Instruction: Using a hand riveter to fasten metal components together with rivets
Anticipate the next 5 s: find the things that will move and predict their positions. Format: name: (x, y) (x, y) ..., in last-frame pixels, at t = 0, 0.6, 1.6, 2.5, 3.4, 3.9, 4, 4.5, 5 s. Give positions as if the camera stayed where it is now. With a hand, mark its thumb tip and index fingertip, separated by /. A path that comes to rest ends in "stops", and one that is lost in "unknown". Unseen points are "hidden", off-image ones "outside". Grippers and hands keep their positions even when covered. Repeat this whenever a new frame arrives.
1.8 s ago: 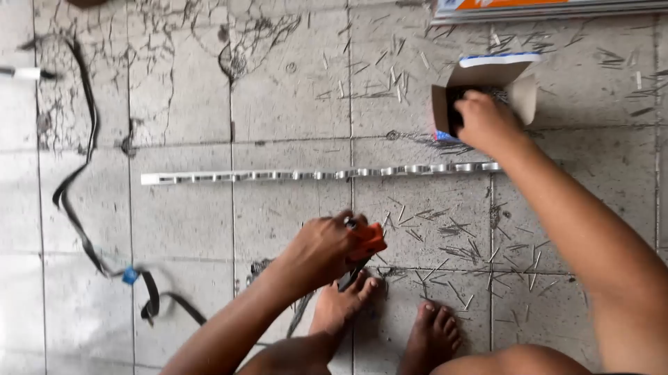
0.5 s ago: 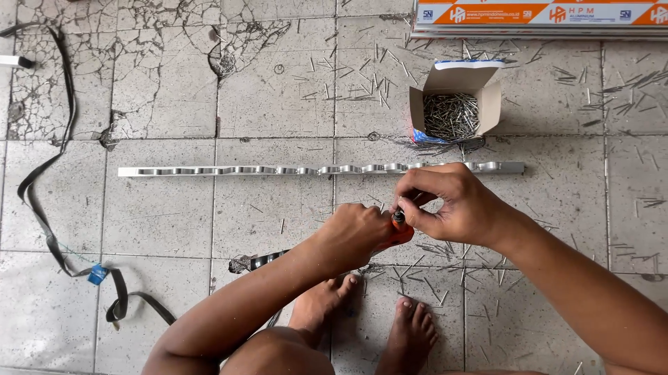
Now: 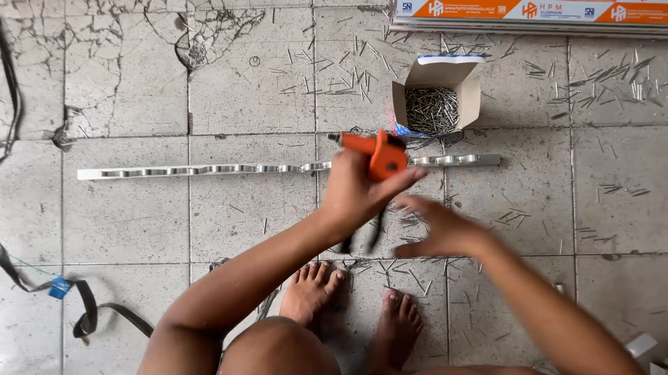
orange and black hand riveter: (382, 169) (415, 190) (412, 198) (411, 209) (420, 213) (419, 219) (414, 210) (416, 221) (422, 209)
small silver blind rivet: (331, 136) (376, 143) hidden hidden hidden hidden hidden hidden hidden
left hand: (428, 176)/(398, 165) (425, 175)/(411, 182) (365, 207)/(367, 181) (391, 166)/(410, 186) (384, 163)/(417, 178) (382, 164)/(411, 182) (380, 163)/(407, 182) (391, 168)/(412, 192) (396, 167)/(420, 191)
right hand: (394, 254)/(392, 206) (408, 262)/(400, 249) (432, 229)/(442, 255) (415, 257)/(428, 260) (441, 271)/(436, 237) (446, 282)/(439, 270) (424, 265)/(433, 248) (427, 284)/(442, 256) (429, 248)/(439, 243)

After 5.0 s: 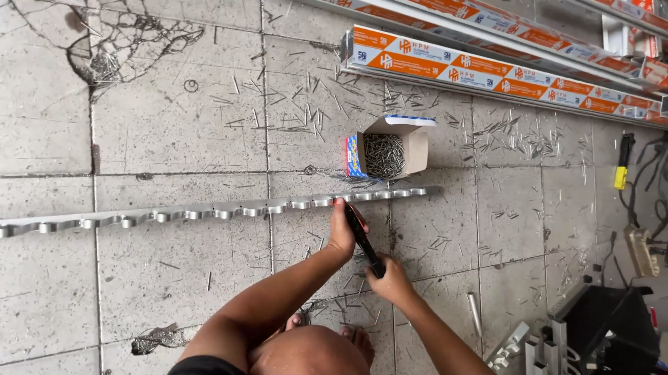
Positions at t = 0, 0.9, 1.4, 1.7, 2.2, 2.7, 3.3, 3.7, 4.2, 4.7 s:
orange and black hand riveter: (360, 235) (359, 239) (361, 237) (362, 240) (366, 232) (365, 240) (370, 240) (372, 235) (369, 236) (378, 244)
left hand: (339, 197)/(360, 220) (343, 200)/(356, 219) (341, 192)/(352, 213) (342, 192)/(354, 213) (353, 187)/(360, 205) (359, 194)/(365, 212) (365, 191)/(374, 211) (366, 187)/(376, 210) (362, 184)/(369, 206) (402, 235)/(386, 228)
right hand: (365, 270)/(373, 265) (366, 282)/(373, 269) (361, 276)/(372, 274) (371, 291)/(376, 283) (357, 276)/(374, 277) (353, 277)/(372, 285) (356, 286)/(366, 294) (363, 271)/(377, 285) (355, 285)/(366, 293) (369, 287)/(376, 298)

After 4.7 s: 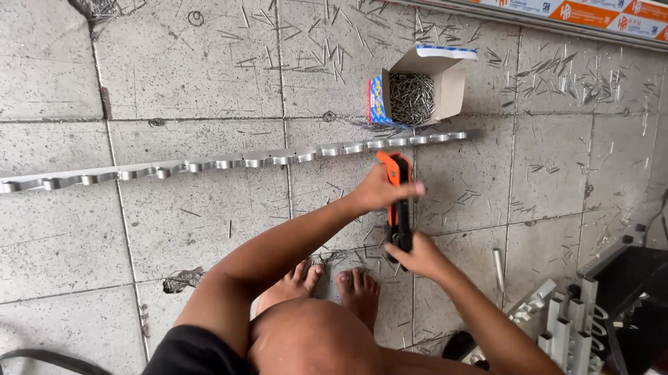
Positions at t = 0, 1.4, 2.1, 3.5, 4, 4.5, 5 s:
orange and black hand riveter: (399, 200) (330, 230) (343, 233) (354, 223) (356, 216) stops
small silver blind rivet: hidden hidden (409, 106) hidden (400, 148) (370, 198) (369, 205)
left hand: (426, 190)/(408, 184) (330, 228)/(321, 227) (337, 231)/(349, 221) (352, 227)/(362, 213) (338, 212)/(346, 203) (332, 213)/(338, 210) (338, 220)/(339, 219)
right hand: (389, 245)/(397, 255) (398, 103)/(388, 89) (418, 109)/(413, 104) (428, 121)/(427, 120) (399, 154)/(393, 148) (374, 206)/(363, 189) (378, 205)/(367, 193)

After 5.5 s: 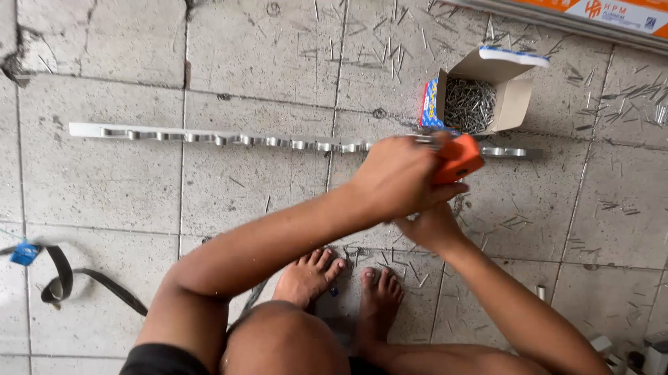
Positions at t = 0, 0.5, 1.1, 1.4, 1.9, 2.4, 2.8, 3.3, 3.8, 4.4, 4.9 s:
orange and black hand riveter: (447, 169) (424, 201) (424, 204) (419, 187) (423, 179) (438, 181) (421, 198) (426, 194) (428, 193) (431, 192) (432, 204)
small silver blind rivet: (415, 139) (396, 154) hidden hidden hidden hidden hidden hidden hidden hidden hidden
left hand: (450, 190)/(439, 162) (422, 205)/(411, 192) (375, 193)/(375, 158) (372, 187)/(377, 158) (369, 179)/(377, 157) (378, 193)/(382, 157) (422, 153)/(432, 183) (421, 150)/(433, 184) (419, 146)/(437, 188) (416, 138)/(438, 182) (410, 151)/(432, 188)
right hand: (391, 234)/(405, 195) (416, 240)/(416, 248) (432, 222)/(415, 233) (428, 213)/(426, 230) (437, 203)/(445, 227) (433, 211)/(454, 229) (421, 244)/(434, 248) (420, 236)/(436, 240) (422, 230)/(435, 240) (424, 233)/(440, 241) (465, 272)/(458, 251)

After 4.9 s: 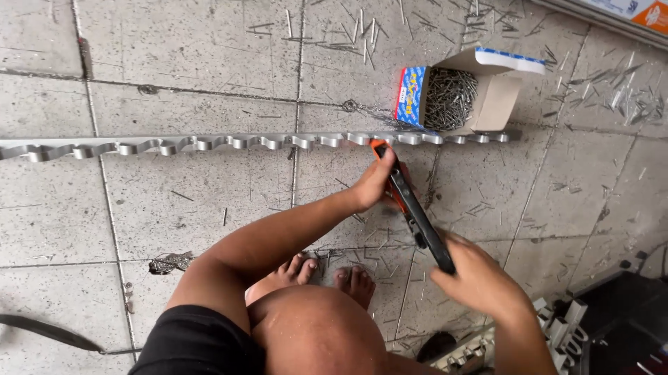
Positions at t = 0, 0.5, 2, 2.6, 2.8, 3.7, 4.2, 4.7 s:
orange and black hand riveter: (407, 203) (401, 200) (409, 194) (412, 192) (409, 185) (414, 185) (404, 181) (410, 183)
left hand: (386, 150)/(406, 184) (393, 164)/(409, 187) (410, 142)/(406, 163) (418, 141)/(409, 166) (417, 148)/(406, 167) (415, 131)/(404, 158) stops
right hand: (439, 273)/(431, 248) (412, 250)/(421, 220) (415, 257)/(417, 231) (415, 247)/(425, 236) (392, 224)/(410, 236) (408, 237)/(417, 241) (395, 216)/(410, 229) (396, 224)/(414, 236)

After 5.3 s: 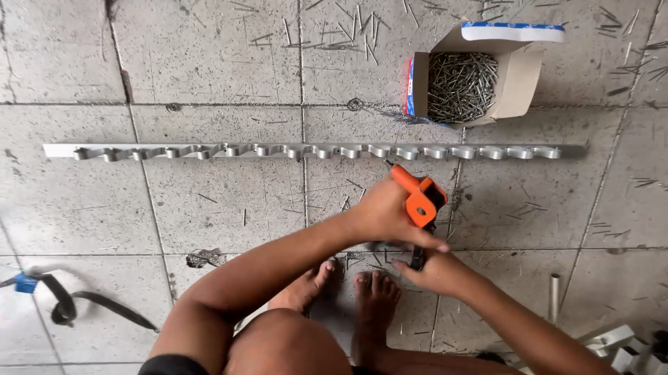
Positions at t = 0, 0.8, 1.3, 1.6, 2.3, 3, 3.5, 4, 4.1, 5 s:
orange and black hand riveter: (421, 210) (324, 262) (301, 235) (320, 233) (324, 231) (298, 179) (377, 169) (394, 179) (421, 182) (407, 197)
small silver blind rivet: hidden hidden (355, 162) (325, 227) (333, 211) (223, 133) (369, 129) (353, 108) (391, 112) hidden
left hand: (444, 247)/(424, 209) (319, 256)/(309, 246) (299, 248)/(283, 234) (311, 253)/(303, 229) (302, 257)/(309, 223) (348, 194)/(313, 177) (385, 204)/(363, 175) (381, 199)/(364, 164) (349, 171)/(347, 134) (348, 142)/(348, 131)
right hand: (392, 261)/(404, 259) (461, 87)/(460, 93) (362, 167)/(350, 161) (330, 226)/(301, 213) (336, 219)/(313, 188) (339, 254)/(332, 175) (324, 243)/(327, 234) (364, 238)/(368, 226) (396, 233)/(402, 227) (408, 224)/(405, 248)

